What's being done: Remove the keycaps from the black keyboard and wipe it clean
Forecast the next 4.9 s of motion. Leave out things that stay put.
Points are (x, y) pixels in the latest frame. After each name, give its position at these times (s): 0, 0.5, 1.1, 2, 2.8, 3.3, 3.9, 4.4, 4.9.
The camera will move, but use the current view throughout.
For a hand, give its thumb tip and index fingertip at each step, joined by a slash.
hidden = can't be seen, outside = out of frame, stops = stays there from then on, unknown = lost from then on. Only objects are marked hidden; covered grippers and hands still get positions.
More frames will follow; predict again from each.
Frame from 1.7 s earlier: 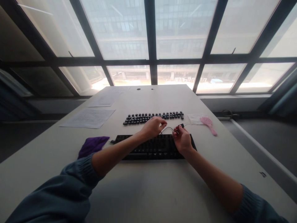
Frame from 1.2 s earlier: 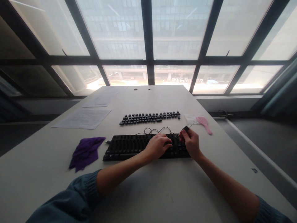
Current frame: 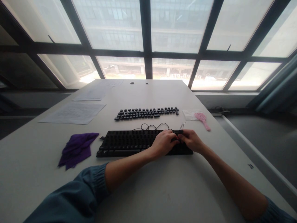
black wire keycap puller: (181, 131) (181, 133) (183, 133) (183, 132) (184, 130) (188, 128) (192, 126) (193, 125) (184, 130)
small black keycap: hidden hidden hidden hidden (180, 136) (182, 135) (162, 112) stops
left hand: (178, 142)/(177, 140) (179, 138)/(178, 140) (179, 144)/(179, 142) (177, 141)/(179, 134) (181, 142)/(181, 140) (180, 136)/(182, 134) (163, 115)/(163, 115) (163, 115)/(164, 114) (175, 136)/(181, 138)
right hand: (179, 136)/(179, 139) (178, 137)/(176, 139) (180, 137)/(179, 140) (180, 135)/(179, 138) (181, 134)/(181, 138) (184, 130)/(184, 135) (188, 127)/(187, 134) (189, 126)/(187, 133) (182, 134)/(181, 137)

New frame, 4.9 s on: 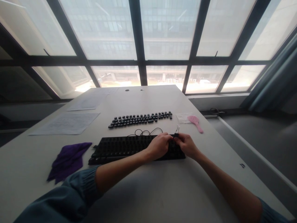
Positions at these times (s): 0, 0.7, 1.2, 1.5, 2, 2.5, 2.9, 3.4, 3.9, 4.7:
black wire keycap puller: (176, 134) (176, 138) (179, 135) (181, 134) (178, 139) (180, 133) (181, 133) (183, 132) (183, 131) (181, 133)
small black keycap: hidden hidden hidden hidden hidden (174, 139) (176, 140) (160, 117) (160, 118) hidden
left hand: (168, 141)/(174, 142) (175, 148)/(173, 148) (174, 146)/(175, 147) (175, 144)/(176, 143) (174, 144)/(175, 141) (172, 144)/(175, 137) (175, 146)/(178, 144) (160, 119)/(160, 117) (160, 120)/(160, 120) (179, 149)/(177, 143)
right hand: (175, 139)/(174, 142) (175, 141)/(173, 144) (177, 139)/(176, 143) (178, 138)/(177, 141) (176, 140)/(174, 143) (177, 136)/(176, 139) (179, 135)/(178, 140) stops

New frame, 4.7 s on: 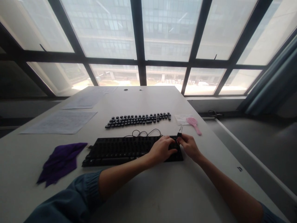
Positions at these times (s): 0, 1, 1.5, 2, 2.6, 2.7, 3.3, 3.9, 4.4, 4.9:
black wire keycap puller: (180, 134) (180, 137) (178, 138) (175, 139) (179, 140) (179, 140) (183, 139) (184, 136) (185, 135) (187, 133)
small black keycap: hidden hidden hidden hidden hidden hidden (176, 144) (177, 142) (179, 144) (170, 130)
left hand: (176, 151)/(176, 144) (177, 152)/(176, 145) (176, 151)/(176, 145) (177, 151)/(175, 147) (176, 150)/(175, 148) (175, 150)/(175, 148) (177, 149)/(177, 146) (177, 145)/(178, 142) (178, 146)/(181, 146) (170, 132)/(170, 131)
right hand: (177, 138)/(178, 142) (178, 141)/(177, 145) (177, 142)/(174, 144) (175, 144)/(174, 145) (174, 143)/(176, 147) (175, 142)/(176, 146) (178, 142)/(177, 145) (178, 138)/(178, 141) (179, 137)/(179, 143) (181, 134)/(180, 140)

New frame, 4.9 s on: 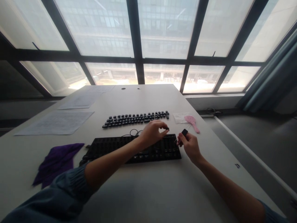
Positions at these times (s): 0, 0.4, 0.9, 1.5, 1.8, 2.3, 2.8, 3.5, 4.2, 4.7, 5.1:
small black keycap: (168, 129) (161, 116) (160, 116) hidden hidden hidden hidden hidden hidden hidden hidden
long black keycap: hidden hidden hidden hidden hidden hidden hidden hidden (179, 144) (165, 119) (164, 121)
left hand: (168, 131)/(168, 130) (161, 118)/(161, 117) (161, 119)/(161, 118) (171, 125)/(172, 127) (184, 153)/(177, 147) (184, 161)/(174, 150) (182, 162)/(180, 148) (182, 158)/(178, 149) (181, 154)/(177, 143) (169, 122)/(164, 119) (167, 124)/(164, 119)
right hand: (179, 133)/(179, 139) (180, 132)/(179, 139) (179, 133)/(179, 140) (182, 131)/(181, 137) (186, 129)/(184, 135) (184, 129)/(183, 136) (182, 131)/(181, 137) (179, 132)/(179, 139) stops

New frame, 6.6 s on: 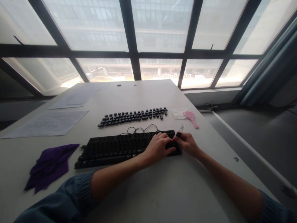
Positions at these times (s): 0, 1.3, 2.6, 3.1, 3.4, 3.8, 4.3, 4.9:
small black keycap: hidden hidden hidden (175, 140) (176, 141) (175, 142) (158, 118) (158, 119)
left hand: (175, 150)/(173, 144) (175, 151)/(172, 145) (175, 150)/(175, 146) (176, 146)/(176, 138) (176, 145)/(176, 142) (177, 147)/(178, 144) (158, 119)/(159, 118) (159, 120)/(160, 119)

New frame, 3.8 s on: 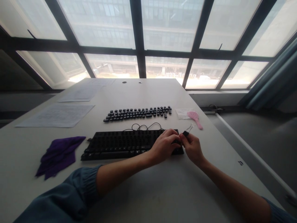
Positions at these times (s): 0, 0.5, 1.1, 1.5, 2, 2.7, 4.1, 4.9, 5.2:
black wire keycap puller: (186, 133) (187, 132) (187, 132) (186, 132) (187, 132) (182, 137) (184, 141) (187, 137) (187, 138)
small black keycap: (179, 141) (162, 117) stops
left hand: (180, 145)/(181, 143) (162, 117)/(163, 116) (163, 118)/(163, 117) (163, 117)/(164, 116) (162, 115)/(162, 116) (176, 153)/(174, 148) (180, 153)/(178, 149) (178, 149)/(182, 143) (178, 148)/(180, 148)
right hand: (181, 135)/(179, 140) (182, 133)/(179, 138) (182, 133)/(179, 138) (181, 134)/(178, 138) (182, 133)/(180, 137) (178, 141)/(178, 146) (179, 143)/(178, 148) (181, 138)/(182, 147) (182, 139)/(178, 141)

